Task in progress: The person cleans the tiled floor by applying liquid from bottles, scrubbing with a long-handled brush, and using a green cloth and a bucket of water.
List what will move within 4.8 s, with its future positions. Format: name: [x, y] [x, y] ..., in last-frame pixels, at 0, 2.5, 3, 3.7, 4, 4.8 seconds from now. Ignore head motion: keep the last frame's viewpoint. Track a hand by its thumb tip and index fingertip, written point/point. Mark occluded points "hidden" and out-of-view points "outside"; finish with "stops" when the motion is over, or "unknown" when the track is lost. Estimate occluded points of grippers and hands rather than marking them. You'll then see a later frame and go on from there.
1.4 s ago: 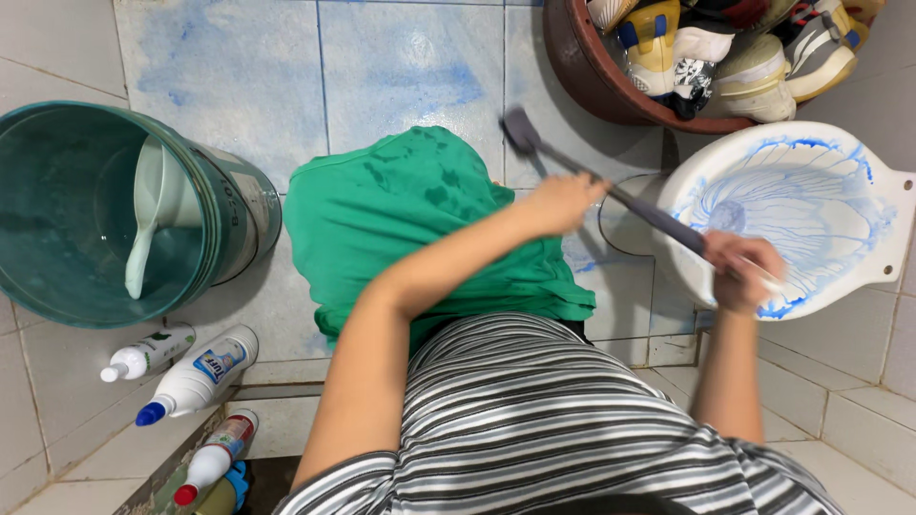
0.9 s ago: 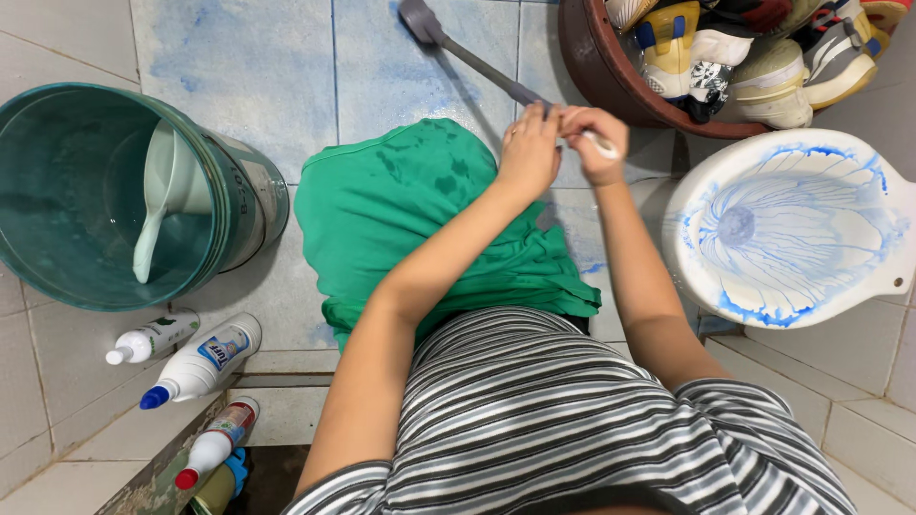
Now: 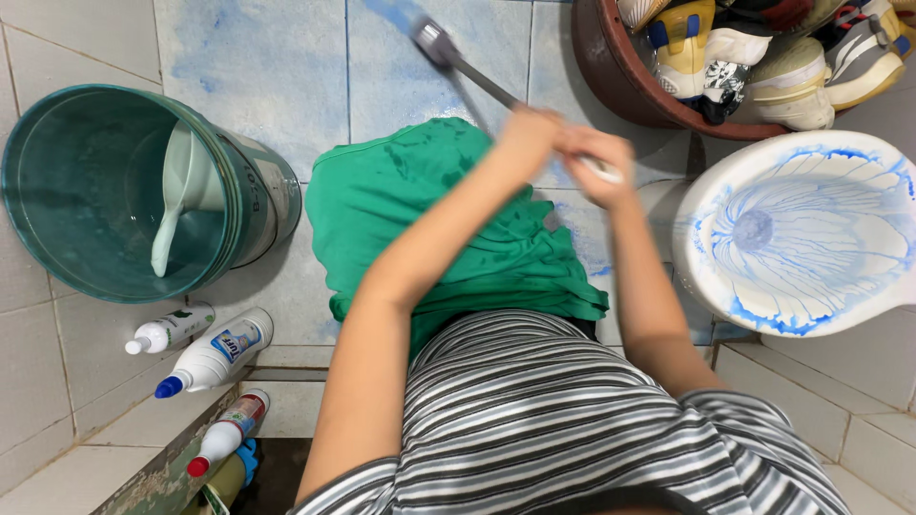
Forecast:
gray long-handled scrub brush: [518, 106] [526, 89] [596, 158] [591, 202] [565, 105] [541, 92]
left hand: [555, 143]/[560, 139] outside [592, 213]/[623, 190] [569, 254]/[611, 248] [558, 177]/[584, 142] [548, 191]/[562, 152]
right hand: [569, 164]/[568, 157] [594, 139]/[590, 136] [643, 227]/[642, 224] [628, 280]/[627, 282] [585, 167]/[587, 164] [579, 148]/[577, 143]

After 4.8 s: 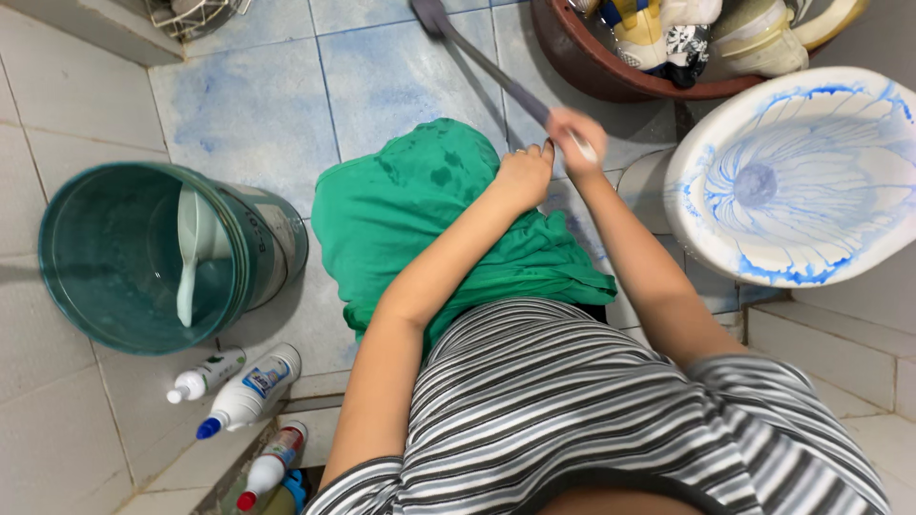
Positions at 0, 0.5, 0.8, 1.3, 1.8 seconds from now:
gray long-handled scrub brush: [508, 83] [573, 159] [500, 108] [528, 136] [435, 68]
left hand: [538, 179]/[544, 138] [542, 186]/[548, 174] stops
right hand: [557, 130]/[554, 126] [653, 220]/[643, 211] [558, 155]/[559, 151] [601, 181]/[597, 180] [490, 99]/[487, 98]

